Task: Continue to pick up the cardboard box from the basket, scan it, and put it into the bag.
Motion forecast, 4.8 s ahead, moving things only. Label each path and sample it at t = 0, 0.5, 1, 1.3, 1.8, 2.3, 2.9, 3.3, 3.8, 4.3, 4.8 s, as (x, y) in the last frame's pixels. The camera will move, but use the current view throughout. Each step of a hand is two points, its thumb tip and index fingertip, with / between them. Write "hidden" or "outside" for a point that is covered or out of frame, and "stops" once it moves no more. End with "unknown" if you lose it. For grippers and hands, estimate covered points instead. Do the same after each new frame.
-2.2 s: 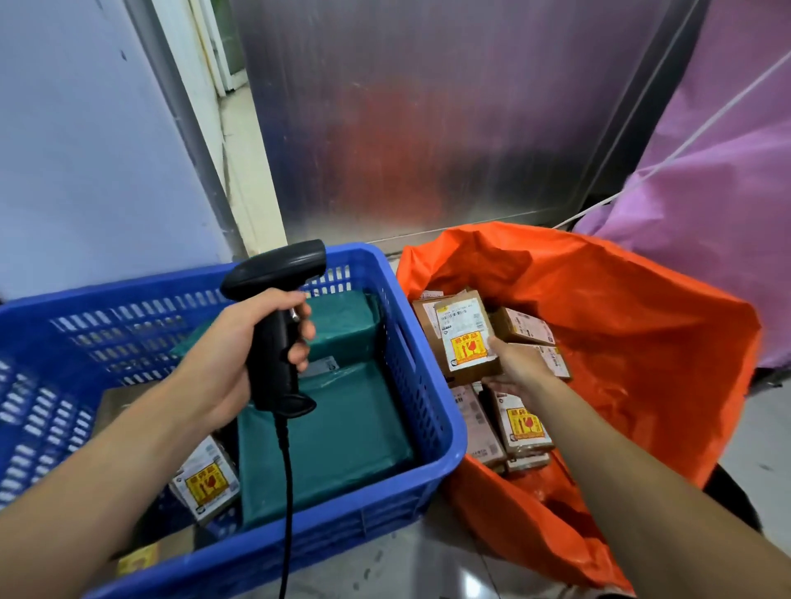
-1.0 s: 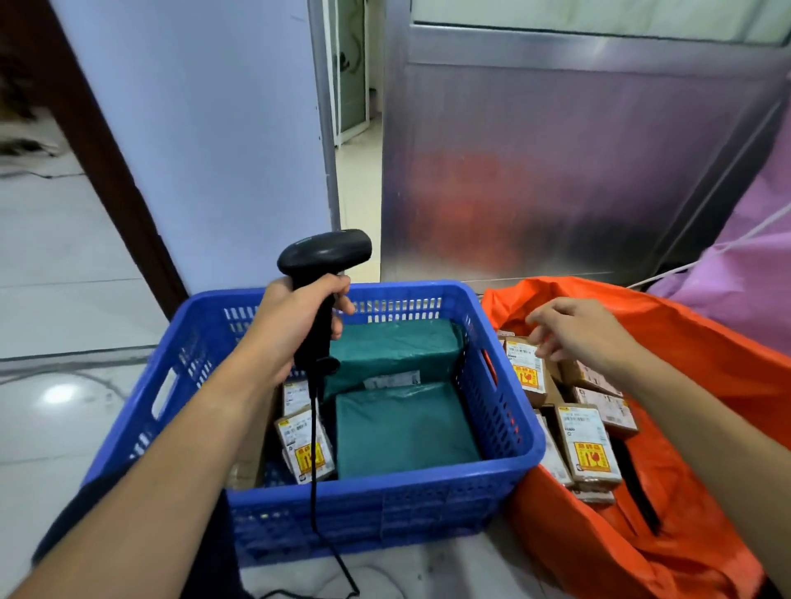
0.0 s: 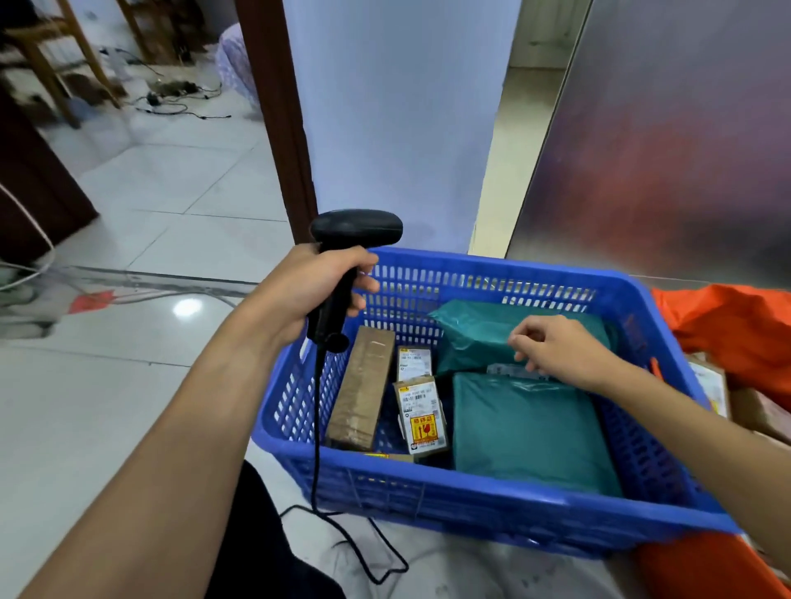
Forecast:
black barcode scanner: (344, 269) (344, 250) (359, 246) (361, 243) (378, 242) (441, 268) (621, 324) (651, 337) (729, 391) (711, 386) (745, 403)
cardboard box with yellow fragile stickers: (420, 416) (420, 416) (420, 415) (420, 422) (428, 392) (577, 330) outside outside outside outside outside
left hand: (373, 258)/(371, 270) (375, 237)/(370, 252) (389, 236)/(385, 251) (391, 233)/(387, 248) (408, 227)/(402, 243) (472, 264)/(469, 274) (659, 339)/(656, 335) (695, 351)/(685, 344) outside/(779, 400) outside/(758, 385) outside/(782, 410)
right hand: (514, 341)/(512, 351) (437, 395)/(441, 366) (419, 425)/(418, 361) (422, 425)/(427, 376) (426, 394)/(446, 361) (599, 326)/(617, 302) outside outside outside outside outside

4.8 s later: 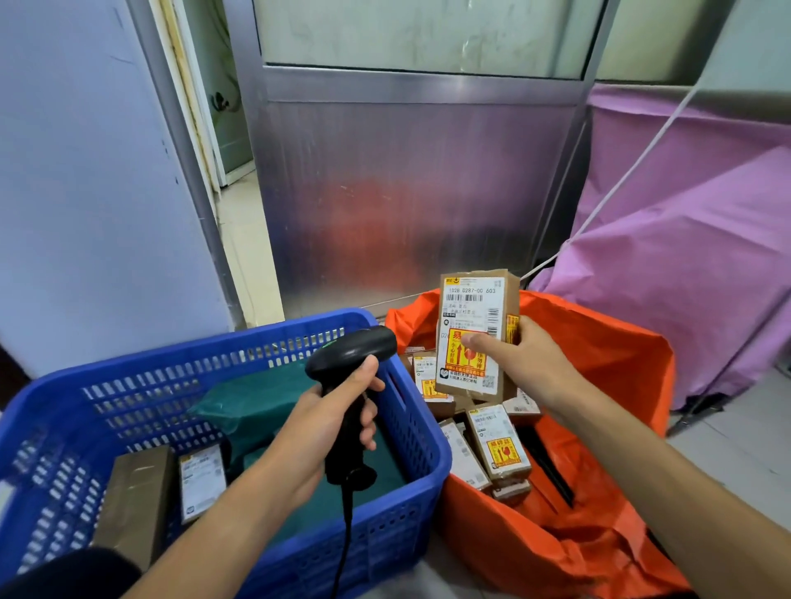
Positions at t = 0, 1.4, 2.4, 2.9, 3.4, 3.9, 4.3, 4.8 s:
black barcode scanner: (349, 398) (344, 395) (346, 394) (347, 391) (356, 402) (348, 388) (361, 376) (398, 364)
cardboard box with yellow fragile stickers: (477, 335) (454, 346) (455, 343) (473, 341) (536, 342) (497, 341) (491, 368) (470, 370)
left hand: (375, 361)/(382, 390) (386, 376)/(367, 402) (385, 378)/(368, 404) (377, 379)/(374, 392) (388, 391)/(384, 399) (379, 379)/(374, 388) (382, 363)/(383, 372) (420, 353)/(424, 360)
right hand: (463, 332)/(473, 314) (443, 350)/(463, 326) (442, 331)/(460, 326) (469, 333)/(483, 323) (562, 323)/(540, 333) (515, 341)/(512, 345) (505, 363)/(510, 377) (488, 367)/(491, 378)

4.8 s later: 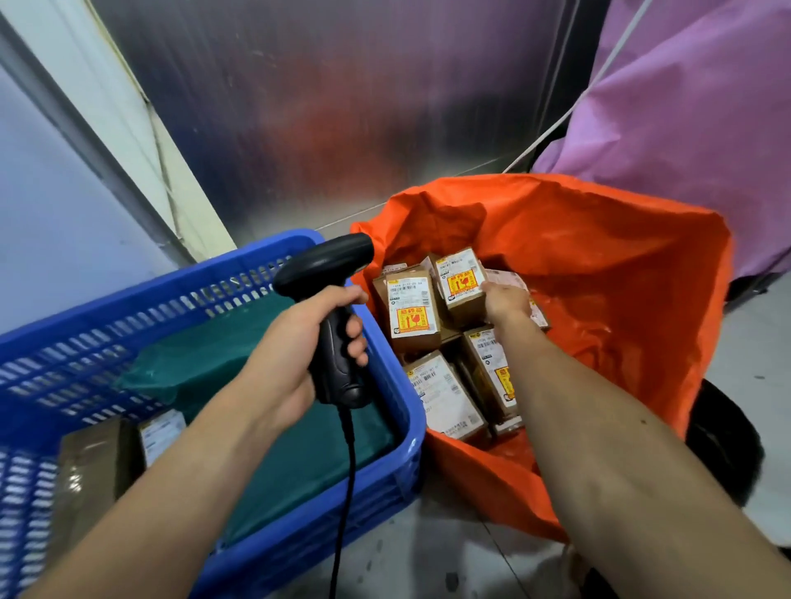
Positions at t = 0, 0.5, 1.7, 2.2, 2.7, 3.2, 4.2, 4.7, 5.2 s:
black barcode scanner: (330, 311) (355, 299) outside outside outside outside outside (40, 338) (117, 378)
brown box with several fragile stickers: hidden hidden hidden outside outside outside outside outside (5, 360)
left hand: (363, 289)/(369, 300) (386, 279)/(390, 288) outside outside outside outside outside (73, 305)/(83, 319) (139, 328)/(158, 344)
right hand: (481, 281)/(487, 293) (488, 265)/(486, 265) (204, 291)/(217, 271) (80, 360)/(98, 368) (91, 537)/(126, 503) outside/(148, 551) (155, 349)/(185, 316) (243, 325)/(269, 320) (286, 343)/(295, 258)

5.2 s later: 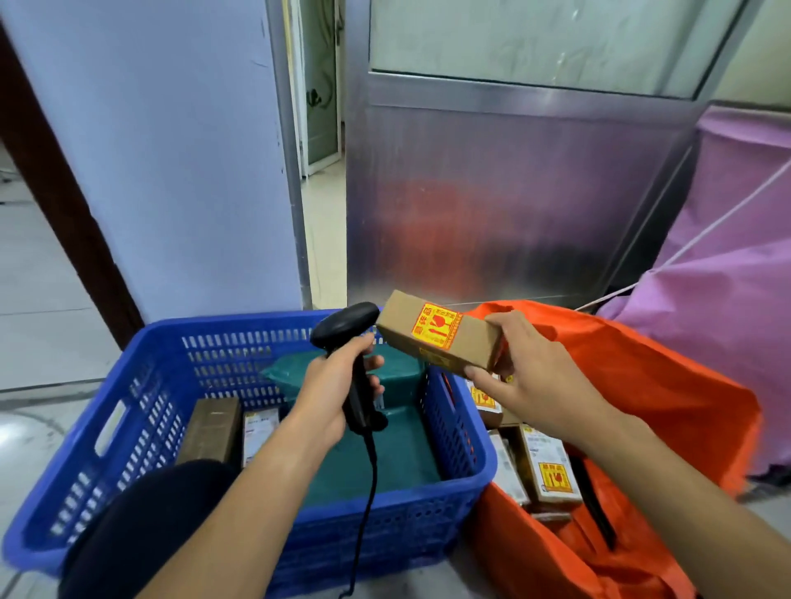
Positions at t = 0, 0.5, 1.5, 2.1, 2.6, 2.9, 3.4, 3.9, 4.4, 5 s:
black barcode scanner: (352, 361) (346, 365) (348, 355) (361, 361) (383, 374) stops
brown box with several fragile stickers: (439, 332) (428, 326) (425, 332) (441, 355) (448, 357) (445, 354) (467, 346) (494, 343) (488, 343) (498, 336)
left hand: (375, 338)/(376, 350) (367, 320)/(380, 340) (368, 334)/(373, 345) (391, 329)/(391, 347) (427, 360)/(422, 370) (423, 357)/(422, 361) (408, 352)/(403, 360) (416, 363)/(408, 375) (421, 367)/(411, 375) (413, 359)/(404, 370)
right hand: (467, 368)/(479, 327) (475, 358)/(470, 307) (465, 336)/(466, 313) (480, 317)/(479, 320) (458, 332)/(461, 326) (440, 354)/(445, 338) (454, 352)/(473, 331) (478, 347)/(504, 327) (470, 349)/(500, 330) (486, 338)/(512, 325)

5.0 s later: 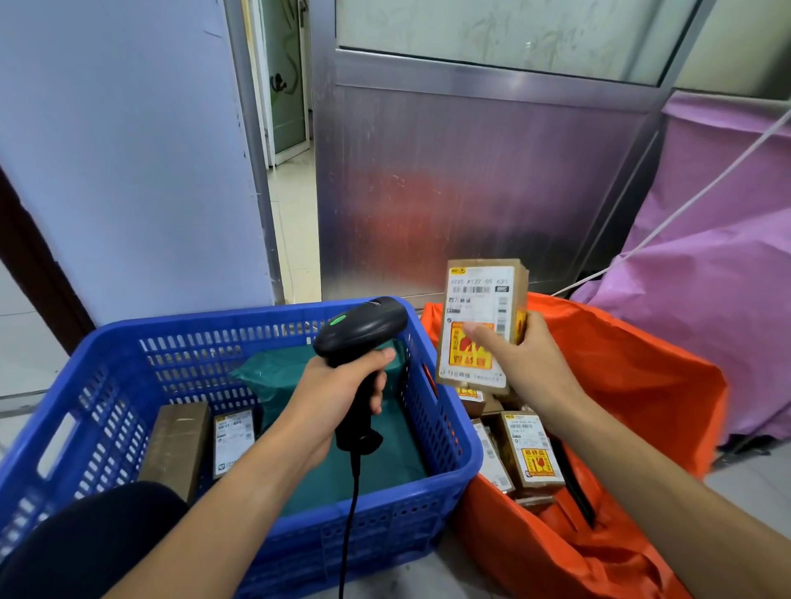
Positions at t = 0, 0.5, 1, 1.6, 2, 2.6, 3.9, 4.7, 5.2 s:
black barcode scanner: (360, 366) (373, 363) (422, 361) (429, 355) (429, 352) (417, 334) (170, 331) (81, 342) (62, 335)
brown box with several fragile stickers: (482, 325) (544, 294) (557, 309) (515, 363) (495, 369) (482, 364) stops
left hand: (393, 353)/(384, 365) (408, 353)/(398, 361) (452, 356)/(444, 365) (456, 343)/(453, 354) (454, 340)/(452, 352) (441, 323)/(440, 335) (201, 314)/(201, 324) (122, 323)/(118, 338) (104, 312)/(102, 329)
right hand: (469, 327)/(494, 312) (564, 286)/(561, 281) (575, 298)/(564, 319) (536, 375)/(541, 380) (512, 380)/(510, 378) (497, 347)/(502, 350) (408, 327)/(402, 333) (249, 402)/(263, 399) (236, 448)/(250, 444)

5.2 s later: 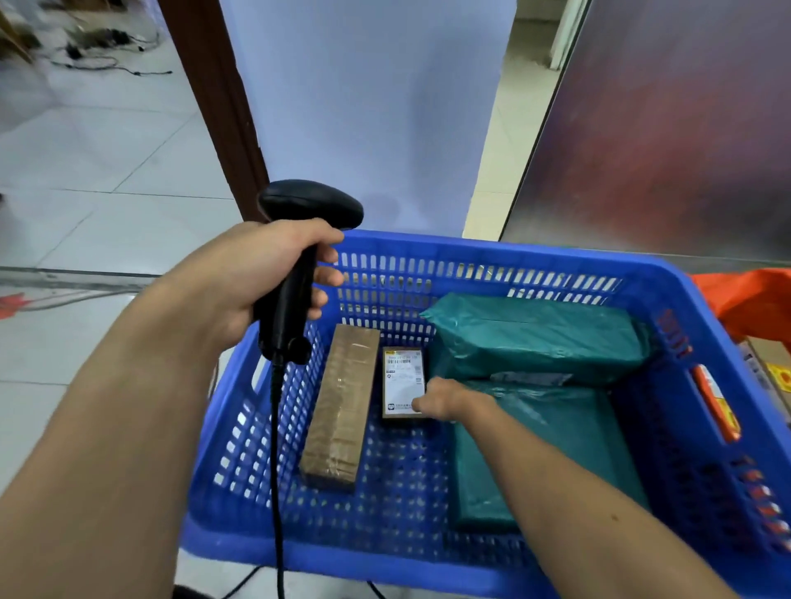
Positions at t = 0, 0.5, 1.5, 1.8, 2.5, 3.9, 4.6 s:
black barcode scanner: (298, 257) (308, 241) (311, 235) (319, 233) (341, 212) outside outside
small cardboard box with white label: (403, 383) (394, 382) (395, 377) (395, 368) (419, 391) outside outside
left hand: (346, 232)/(341, 257) (351, 220)/(347, 242) (349, 211)/(347, 231) (356, 209)/(354, 231) (386, 183)/(380, 207) outside outside
right hand: (415, 403)/(424, 397) (358, 419)/(390, 414) (372, 416)/(391, 410) (366, 396)/(409, 396) (425, 418)/(456, 397) outside outside

